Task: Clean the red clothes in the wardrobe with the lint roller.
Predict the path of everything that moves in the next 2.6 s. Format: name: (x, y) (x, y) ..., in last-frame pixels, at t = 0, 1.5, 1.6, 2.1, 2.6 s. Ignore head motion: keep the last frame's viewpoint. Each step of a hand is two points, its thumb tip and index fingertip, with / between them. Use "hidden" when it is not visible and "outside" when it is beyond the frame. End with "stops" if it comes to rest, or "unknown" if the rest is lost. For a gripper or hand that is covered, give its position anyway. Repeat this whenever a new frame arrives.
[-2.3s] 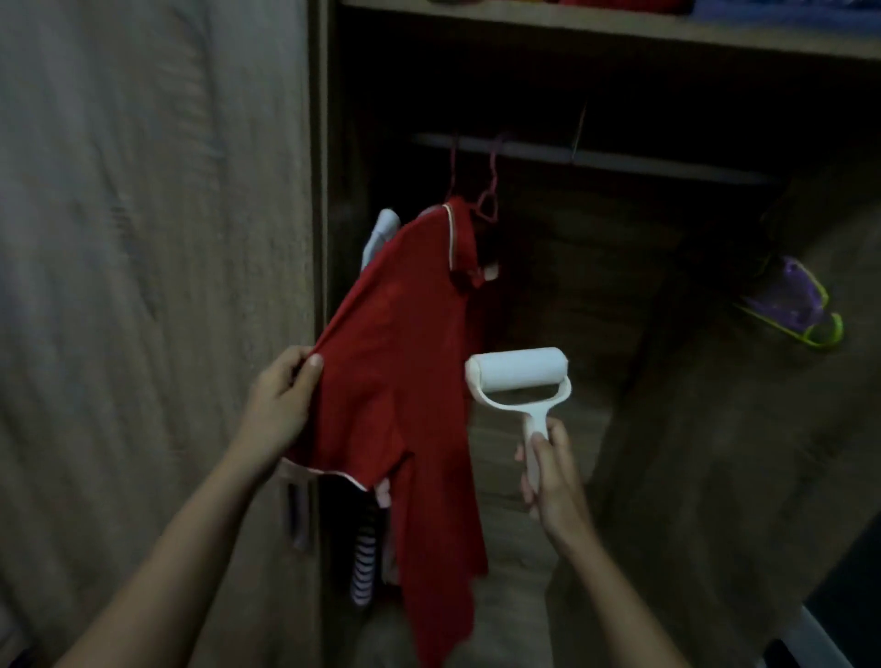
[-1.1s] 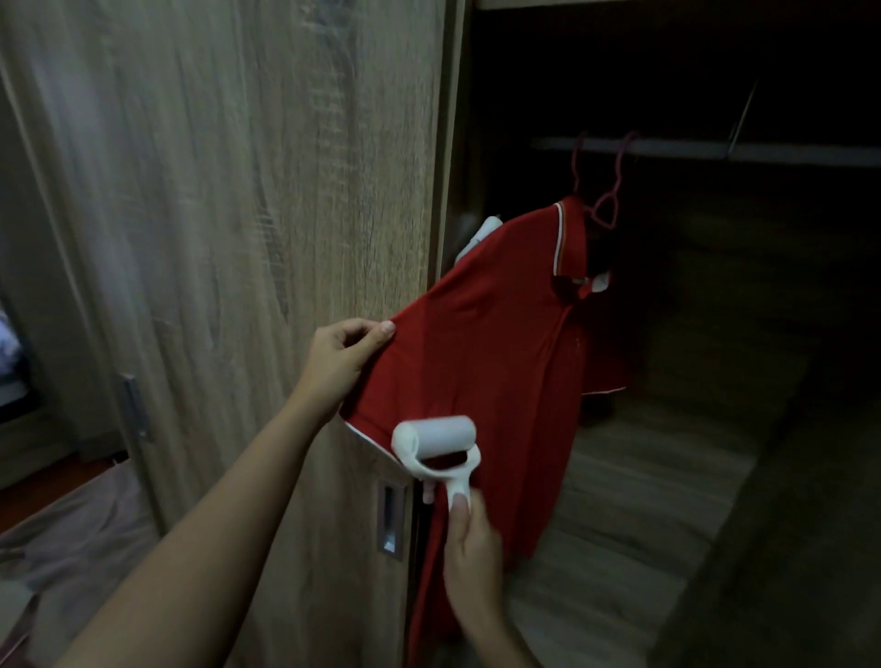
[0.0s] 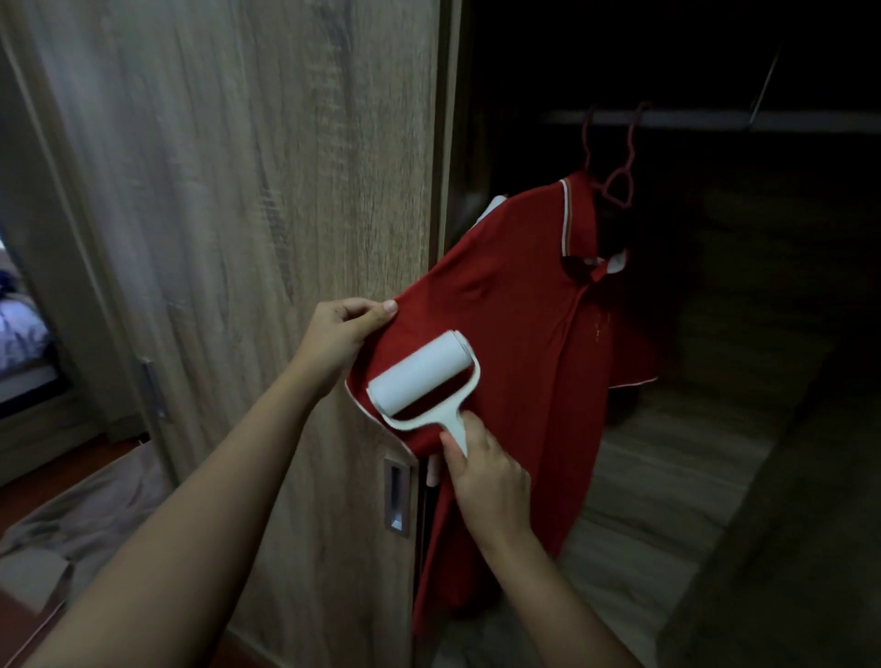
white lint roller: (427, 388) (495, 479) (490, 525) (485, 468) (527, 416)
red polo shirt with white trim: (516, 372) (520, 360) (522, 363) (516, 346) (528, 330)
left hand: (394, 305)/(399, 316) (393, 305)/(399, 317) (394, 305)/(401, 318) (391, 302)/(402, 317) (408, 294)/(412, 327)
right hand: (441, 423)/(454, 413) (513, 485)/(507, 515) (507, 512)/(502, 552) (491, 496)/(485, 506) (543, 435)/(539, 448)

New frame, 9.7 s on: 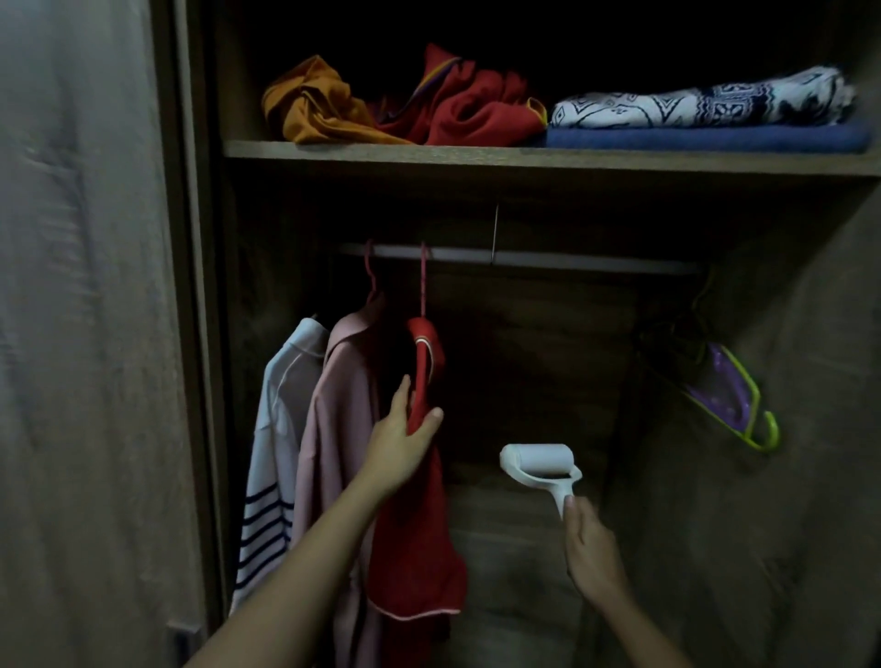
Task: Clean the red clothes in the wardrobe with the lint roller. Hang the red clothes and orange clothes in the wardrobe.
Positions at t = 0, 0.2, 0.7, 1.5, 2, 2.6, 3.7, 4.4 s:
white lint roller: (542, 470) (546, 506) outside hidden hidden hidden hidden hidden
red polo shirt with white trim: (416, 516) (422, 488) (423, 374) stops
dark pink plastic hanger: (423, 311) (411, 293) stops
red polo shirt with yellow and purple trim: (468, 107) (468, 107) (468, 107) (468, 107) (468, 107) (468, 107) (468, 107) (432, 101)
left hand: (440, 405)/(413, 372) (447, 501)/(415, 459) outside unknown
right hand: (567, 499)/(557, 521) (575, 534)/(562, 553) outside unknown

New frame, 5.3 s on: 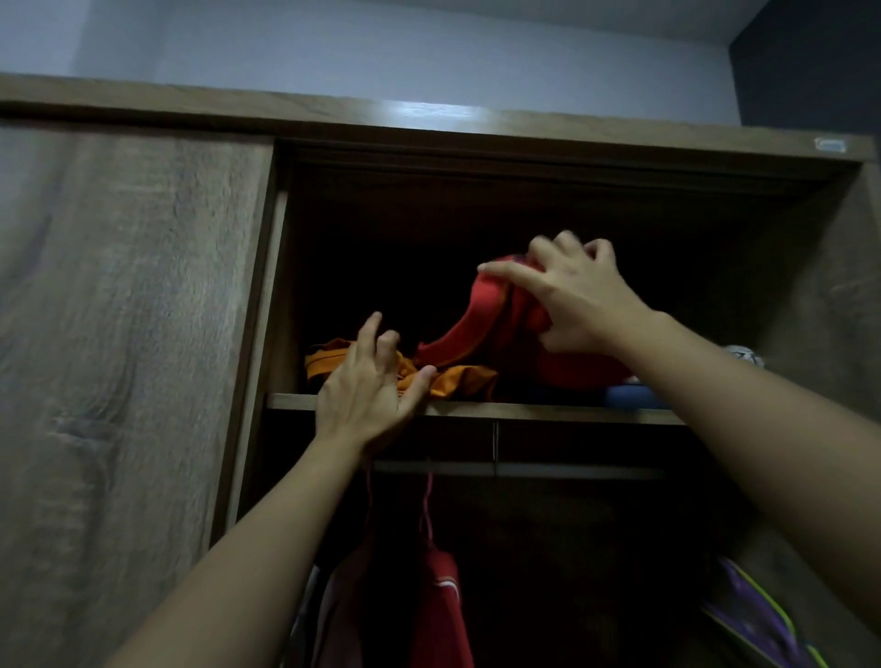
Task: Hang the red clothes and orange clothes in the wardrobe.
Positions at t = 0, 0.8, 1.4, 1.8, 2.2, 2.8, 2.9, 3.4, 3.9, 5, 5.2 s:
red polo shirt with yellow and purple trim: (530, 331) (592, 330) (799, 331) outside outside hidden hidden outside hidden outside outside
left hand: (434, 369)/(397, 331) (441, 381)/(400, 310) (575, 365)/(517, 282) (773, 411)/(733, 349) (710, 475)/(719, 469) (772, 659)/(790, 645) (712, 633)/(722, 607) outside/(591, 666) outside outside/(719, 661) (762, 597)/(717, 587)
right hand: (522, 344)/(484, 273) (605, 288)/(542, 274) (847, 244)/(723, 220) outside/(787, 289) (857, 594)/(804, 526) outside outside (797, 633)/(729, 645) outside outside outside

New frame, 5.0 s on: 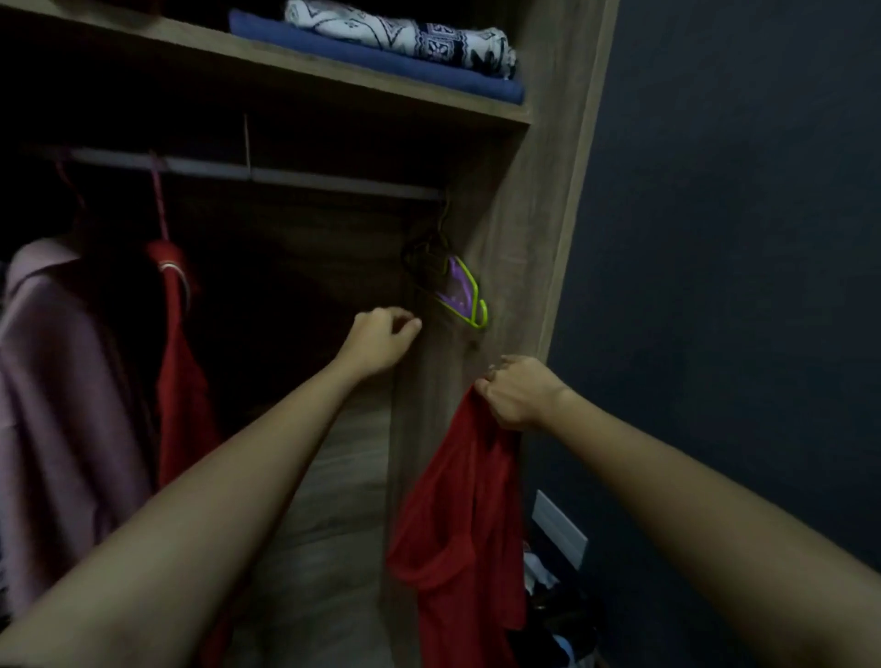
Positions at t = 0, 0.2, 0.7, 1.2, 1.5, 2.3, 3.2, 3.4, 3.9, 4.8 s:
red polo shirt with yellow and purple trim: (465, 544) (461, 525) (452, 512) (443, 534) (422, 573) outside outside outside outside outside
purple plastic hanger: (456, 287) (459, 289) (431, 282) (346, 318) (275, 400) (240, 507) (341, 540) (313, 517) (267, 471) (271, 465)
left hand: (422, 314)/(416, 311) (457, 269)/(436, 271) (459, 287)/(439, 264) (325, 393)/(325, 413) (181, 484)/(175, 517) (117, 534)/(125, 505) (125, 643)/(182, 558) (154, 600)/(208, 518) (93, 505)/(80, 510) (139, 514)/(125, 498)
right hand: (486, 390)/(485, 382) (487, 393)/(487, 382) (480, 388)/(482, 378) (472, 404)/(464, 385) (451, 431)/(441, 391) (277, 444)/(331, 439) (371, 490)/(427, 486) (362, 458)/(405, 463) (393, 406)/(387, 418) (285, 413)/(294, 422)

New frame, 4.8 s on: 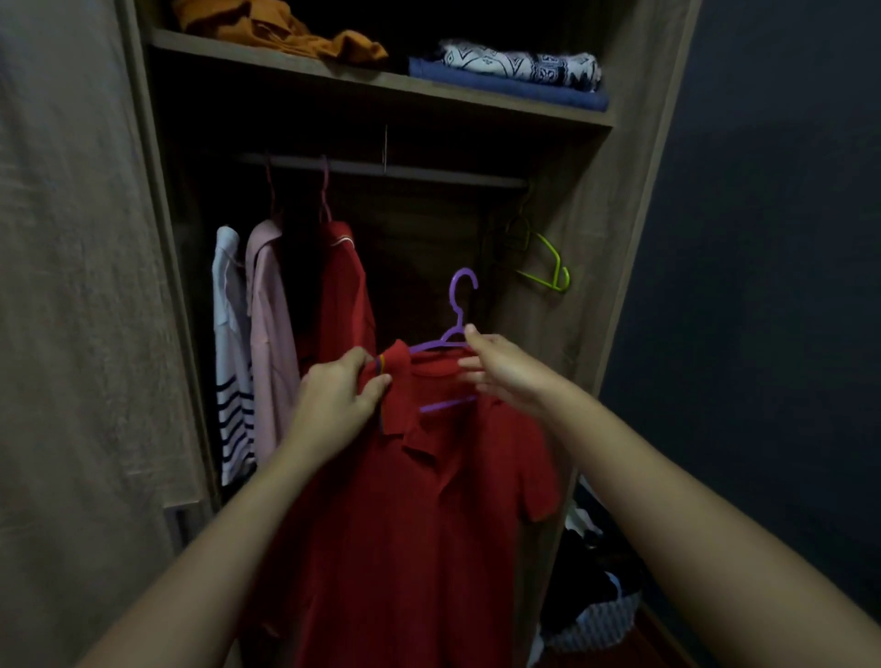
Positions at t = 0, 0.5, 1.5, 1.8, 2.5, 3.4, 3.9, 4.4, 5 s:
red polo shirt with white trim: (344, 310) (344, 310) (377, 330) (366, 261) stops
dark pink plastic hanger: (326, 211) (326, 211) (375, 203) stops
red polo shirt with yellow and purple trim: (413, 523) (459, 403) (428, 332) (455, 332) stops
purple plastic hanger: (452, 361) (469, 266) (421, 213) (424, 196) stops
orange garment: (262, 28) (262, 28) (262, 28) (262, 28) (320, 38) (380, 183) (390, 379) (435, 359) (458, 357)
left hand: (399, 373)/(379, 370) (410, 251)/(376, 230) (383, 258)/(354, 232) (390, 170)/(382, 170) (336, 43)/outside (370, 190)/(367, 133) (368, 337)/(366, 304) (416, 339)/(404, 281) (339, 285)/(346, 253)
right hand: (463, 327)/(458, 339) (440, 285)/(471, 261) (427, 243)/(415, 227) (436, 174)/(434, 164) (433, 99)/(426, 48) (433, 129)/(419, 59) (423, 365)/(409, 329) (445, 334)/(432, 316) (498, 302)/(493, 320)

